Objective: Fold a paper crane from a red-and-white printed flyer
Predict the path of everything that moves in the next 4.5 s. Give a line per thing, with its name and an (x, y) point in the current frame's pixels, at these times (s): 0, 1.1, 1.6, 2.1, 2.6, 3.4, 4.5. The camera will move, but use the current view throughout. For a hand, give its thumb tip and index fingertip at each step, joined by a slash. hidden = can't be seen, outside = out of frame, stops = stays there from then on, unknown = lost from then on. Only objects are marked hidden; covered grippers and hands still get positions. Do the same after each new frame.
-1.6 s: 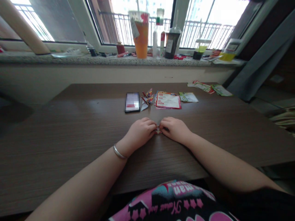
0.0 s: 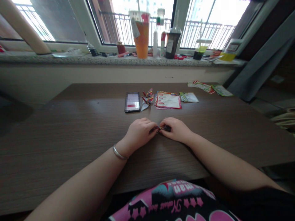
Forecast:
red-and-white folded paper crane: (159, 129) (157, 127) (156, 120) (157, 121) stops
left hand: (157, 130)/(156, 129) (158, 124)/(156, 121) (160, 126)/(160, 125) (160, 126)/(159, 129) (160, 126)/(159, 129) (160, 127)/(161, 119) (158, 124)/(155, 121)
right hand: (161, 131)/(161, 129) (161, 128)/(163, 129) (159, 125)/(164, 126) (158, 128)/(162, 129) (158, 130)/(164, 130) (158, 128)/(159, 130) (167, 120)/(166, 120)

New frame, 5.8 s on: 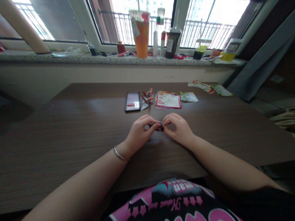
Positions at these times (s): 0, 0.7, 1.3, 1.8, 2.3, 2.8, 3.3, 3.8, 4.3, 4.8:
left hand: (159, 125)/(160, 125) (159, 125)/(160, 123) (158, 123)/(156, 129) (162, 128)/(160, 123) (163, 128)/(161, 127) (162, 128)/(162, 127) (162, 133)/(162, 132) (163, 133)/(163, 134) (163, 131)/(162, 133) (162, 131)/(161, 133)
right hand: (165, 126)/(165, 128) (163, 126)/(163, 127) (161, 129)/(161, 129) (164, 124)/(163, 125) (162, 125)/(162, 125) (160, 126)/(162, 125) (161, 126)/(161, 122) (163, 126)/(163, 122) (163, 128)/(164, 125) (165, 128)/(164, 127)

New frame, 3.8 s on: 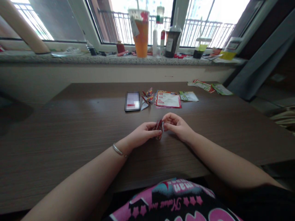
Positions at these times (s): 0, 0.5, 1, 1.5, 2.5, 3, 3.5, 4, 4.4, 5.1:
red-and-white folded paper crane: (159, 128) (159, 128) (159, 128) (160, 129) (156, 125) stops
left hand: (163, 133)/(163, 134) (163, 131)/(162, 133) (162, 131)/(161, 133) (165, 130)/(159, 133) (163, 124)/(158, 128) (162, 124)/(158, 128) (162, 124)/(158, 128) stops
right hand: (163, 126)/(163, 121) (163, 128)/(164, 124) (165, 128)/(164, 127) (165, 127)/(164, 129) (164, 126)/(162, 127) (163, 127)/(162, 128) (162, 128)/(163, 129) (162, 128)/(163, 129) (161, 128)/(162, 128) (161, 127)/(161, 127)

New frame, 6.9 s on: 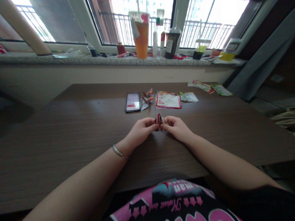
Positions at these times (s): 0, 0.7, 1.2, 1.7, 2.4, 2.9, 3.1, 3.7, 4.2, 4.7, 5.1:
left hand: (161, 126)/(160, 125) (161, 125)/(160, 124) (162, 126)/(161, 124) (161, 126)/(159, 130) (164, 129)/(162, 131) (161, 127)/(157, 132) (160, 128)/(157, 131) (158, 127)/(159, 125) (157, 123)/(153, 121) (159, 122)/(158, 122) (159, 123)/(158, 124)
right hand: (159, 126)/(163, 127) (158, 129)/(162, 127) (160, 127)/(163, 127) (160, 128)/(162, 132) (162, 131)/(159, 133) (167, 117)/(163, 119) (166, 117)/(164, 120) (164, 122)/(164, 124) stops

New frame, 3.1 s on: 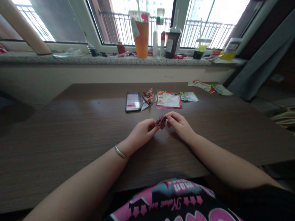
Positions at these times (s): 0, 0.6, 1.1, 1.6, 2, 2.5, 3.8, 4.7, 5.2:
red-and-white folded paper crane: (162, 122) (160, 124) (158, 123) (159, 121) (159, 119) (159, 118) (160, 116) (160, 121) (160, 122)
left hand: (160, 127)/(157, 131) (159, 127)/(159, 125) (157, 123)/(153, 120) (159, 121)/(158, 121) (159, 123)/(158, 123) (156, 120)/(157, 121) (150, 115)/(151, 116) (160, 122)/(158, 121) (161, 123)/(158, 122)
right hand: (167, 117)/(164, 119) (164, 121)/(164, 124) (163, 124)/(164, 124) (163, 122)/(164, 123) (163, 122)/(163, 123) (163, 121)/(164, 123) (169, 116)/(173, 118) (161, 122)/(161, 123) (159, 123)/(162, 125)

